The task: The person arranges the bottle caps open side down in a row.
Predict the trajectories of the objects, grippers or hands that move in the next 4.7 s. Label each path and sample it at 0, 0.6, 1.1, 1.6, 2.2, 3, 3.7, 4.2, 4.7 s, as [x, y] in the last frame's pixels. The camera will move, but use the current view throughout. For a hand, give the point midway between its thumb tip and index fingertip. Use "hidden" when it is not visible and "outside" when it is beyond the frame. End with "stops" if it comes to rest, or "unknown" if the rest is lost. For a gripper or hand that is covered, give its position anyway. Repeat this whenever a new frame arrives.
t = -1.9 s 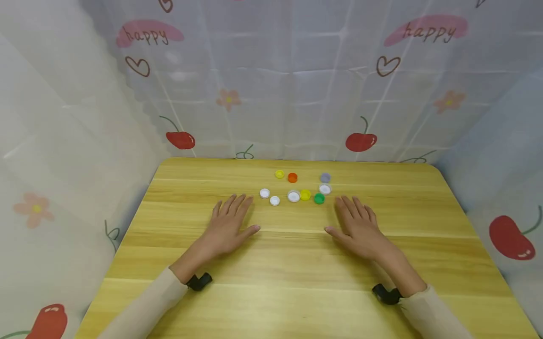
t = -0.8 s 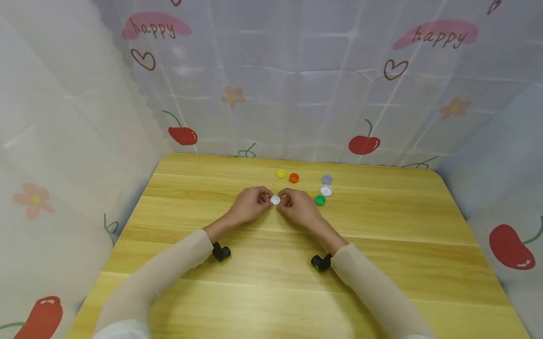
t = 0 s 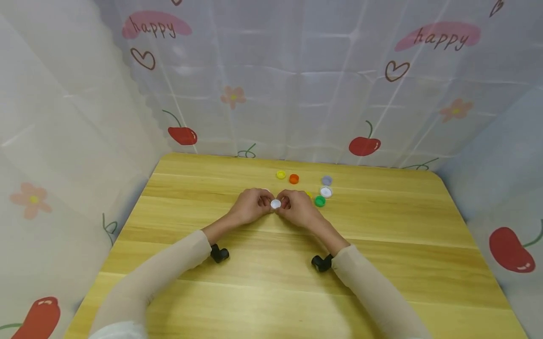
white bottle cap with green print: [276, 203] [283, 219] [288, 221] [291, 224] [284, 222] [285, 223] [277, 225] [243, 225] [236, 229]
left hand: [276, 205] [283, 220] [286, 224] [287, 224] [281, 224] [283, 225] [275, 228] [243, 229] [236, 232]
right hand: [279, 206] [287, 222] [293, 225] [295, 227] [290, 226] [290, 225] [279, 229] [248, 228] [240, 231]

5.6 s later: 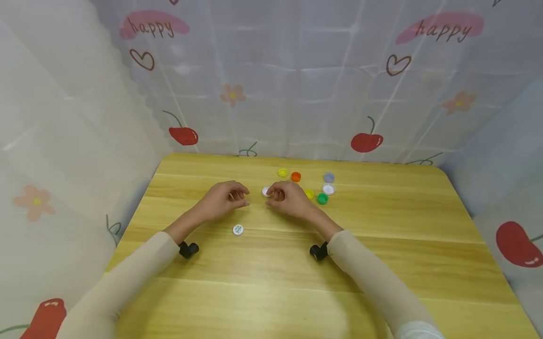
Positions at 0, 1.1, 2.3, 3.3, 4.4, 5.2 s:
white bottle cap with red print: [266, 191] [268, 191] [280, 225] [280, 226] [279, 220] [283, 218]
left hand: [251, 200] [267, 192] [278, 228] [276, 226] [275, 221] [282, 220]
right hand: [269, 200] [271, 193] [284, 227] [287, 228] [286, 222] [287, 221]

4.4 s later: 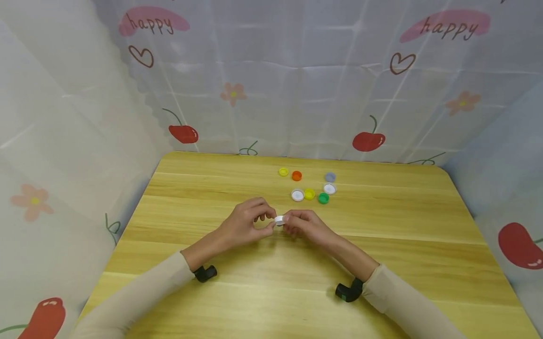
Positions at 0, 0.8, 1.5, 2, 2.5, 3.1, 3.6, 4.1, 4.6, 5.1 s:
white bottle cap with red print: [280, 220] [284, 218] [260, 228] [252, 228] stops
left hand: [276, 222] [283, 221] [261, 231] [253, 231] [253, 233] [258, 229] [281, 201] [295, 193] [299, 197] [298, 197]
right hand: [287, 222] [288, 221] [265, 231] [256, 232] [256, 232] [268, 224] [302, 197] stops

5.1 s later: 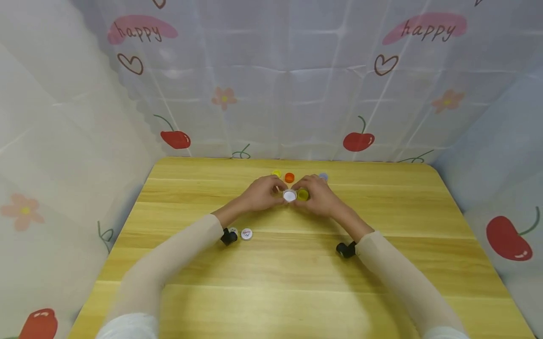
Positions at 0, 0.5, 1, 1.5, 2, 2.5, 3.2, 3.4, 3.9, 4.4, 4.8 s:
large plain white bottle cap: [289, 196] [286, 210] [286, 224] [287, 224] [286, 225] [278, 214] [282, 217] [283, 218] [286, 215] [279, 219] [267, 228]
left hand: [290, 198] [284, 212] [284, 226] [280, 223] [281, 226] [274, 216] [277, 220] [277, 220] [283, 219] [276, 222] [266, 231]
right hand: [294, 198] [290, 212] [290, 226] [291, 226] [291, 227] [289, 221] [288, 221] [288, 221] [290, 217] [281, 221] [271, 233]

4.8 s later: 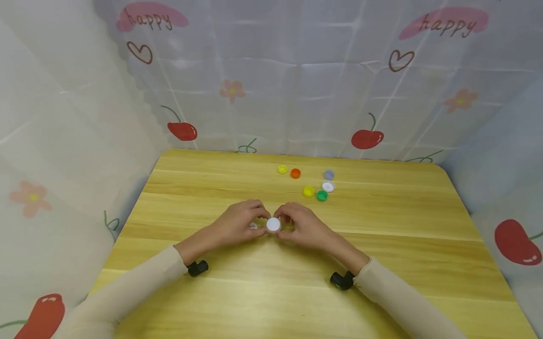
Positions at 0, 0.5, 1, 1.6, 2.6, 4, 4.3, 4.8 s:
yellow bottle cap: [308, 191] [308, 191] [308, 191] [308, 191] [311, 193] [304, 212] [301, 223] [300, 224]
left hand: [272, 226] [268, 227] [267, 231] [280, 219] [310, 196] [302, 216] [300, 226] [296, 223]
right hand: [277, 228] [272, 230] [273, 232] [291, 219] [314, 194] [308, 216] [307, 225] [305, 227]

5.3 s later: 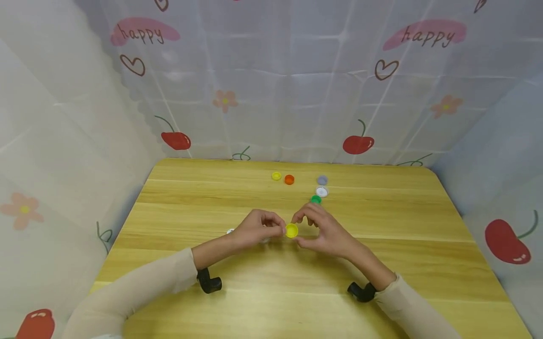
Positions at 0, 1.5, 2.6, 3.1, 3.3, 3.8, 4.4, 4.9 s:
yellow bottle cap: [292, 231] [289, 227] [280, 236] stops
left hand: [287, 232] [287, 230] [281, 237] [282, 236] [288, 224] [310, 196] [319, 201] [319, 203]
right hand: [296, 233] [293, 231] [284, 238] [288, 234] [300, 224] [326, 203] [321, 203] [322, 204]

